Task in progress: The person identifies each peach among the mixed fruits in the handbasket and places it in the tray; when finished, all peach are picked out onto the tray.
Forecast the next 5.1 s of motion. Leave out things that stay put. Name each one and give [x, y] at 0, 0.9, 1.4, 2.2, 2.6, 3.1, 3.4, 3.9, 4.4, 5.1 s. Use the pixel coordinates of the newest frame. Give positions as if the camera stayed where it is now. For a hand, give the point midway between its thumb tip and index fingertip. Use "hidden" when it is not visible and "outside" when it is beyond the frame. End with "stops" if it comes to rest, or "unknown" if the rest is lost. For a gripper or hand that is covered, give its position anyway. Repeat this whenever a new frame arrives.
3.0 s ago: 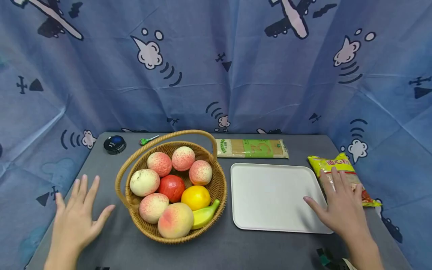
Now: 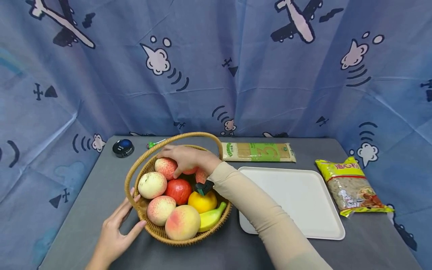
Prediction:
pink speckled peach: [166, 167] [165, 160] [170, 161] [219, 171] [254, 165] [254, 175] stops
right hand: [172, 168] [171, 160] [177, 160] [228, 168] [262, 163] [262, 171] [261, 172] [260, 170] [260, 171] [264, 167]

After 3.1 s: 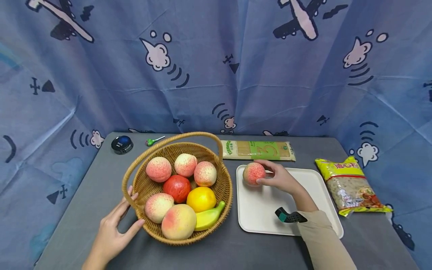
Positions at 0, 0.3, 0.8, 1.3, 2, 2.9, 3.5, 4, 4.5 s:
right hand: [262, 170] [261, 170] [259, 169] [260, 169] [264, 166] [240, 173] [195, 171] [171, 165] [166, 167]

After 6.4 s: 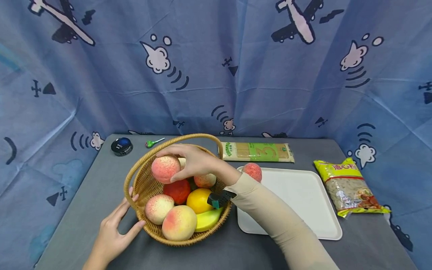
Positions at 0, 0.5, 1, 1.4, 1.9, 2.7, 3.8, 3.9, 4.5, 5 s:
pink and cream speckled peach: [166, 169] [190, 177] [239, 171] [272, 172] [279, 176] stops
right hand: [171, 168] [198, 176] [248, 169] [280, 169] [287, 172] [286, 170] [289, 164] [288, 163] [262, 172] [220, 180]

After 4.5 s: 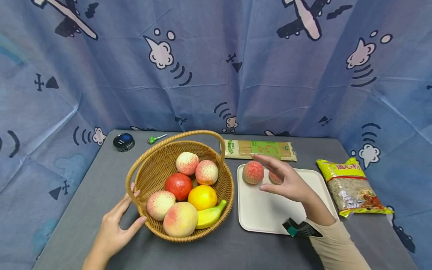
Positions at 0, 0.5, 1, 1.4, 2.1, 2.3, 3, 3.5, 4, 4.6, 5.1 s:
pale pink speckled peach: [161, 205] [161, 205] [161, 205] [161, 205] [160, 205] [160, 205] [157, 194] [163, 186] [186, 180] [249, 169] [297, 163]
right hand: [265, 170] [222, 178] [184, 180] [165, 189] [161, 203] [163, 205] [160, 194] [168, 183] [194, 178] [260, 168] [307, 163]

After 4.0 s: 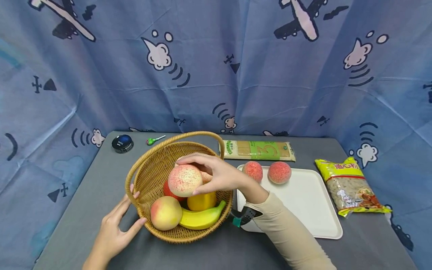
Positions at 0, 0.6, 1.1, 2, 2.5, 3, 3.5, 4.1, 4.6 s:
pale pink speckled peach: [185, 181] [248, 169] [295, 163] [308, 173] [309, 177] stops
right hand: [193, 178] [258, 168] [305, 162] [317, 170] [316, 174] [318, 174] [319, 167] [267, 171] [213, 177]

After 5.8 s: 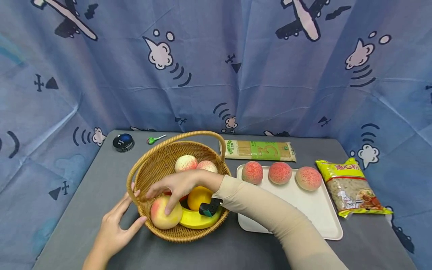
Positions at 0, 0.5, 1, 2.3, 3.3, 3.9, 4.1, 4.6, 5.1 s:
large yellow-pink peach: [166, 212] [166, 213] [163, 203] [255, 186] [257, 202] [257, 203] [257, 203] [257, 203] hidden
right hand: [163, 205] [169, 211] [166, 202] [267, 183] [266, 199] [271, 195] [271, 192] [246, 181] [198, 161]

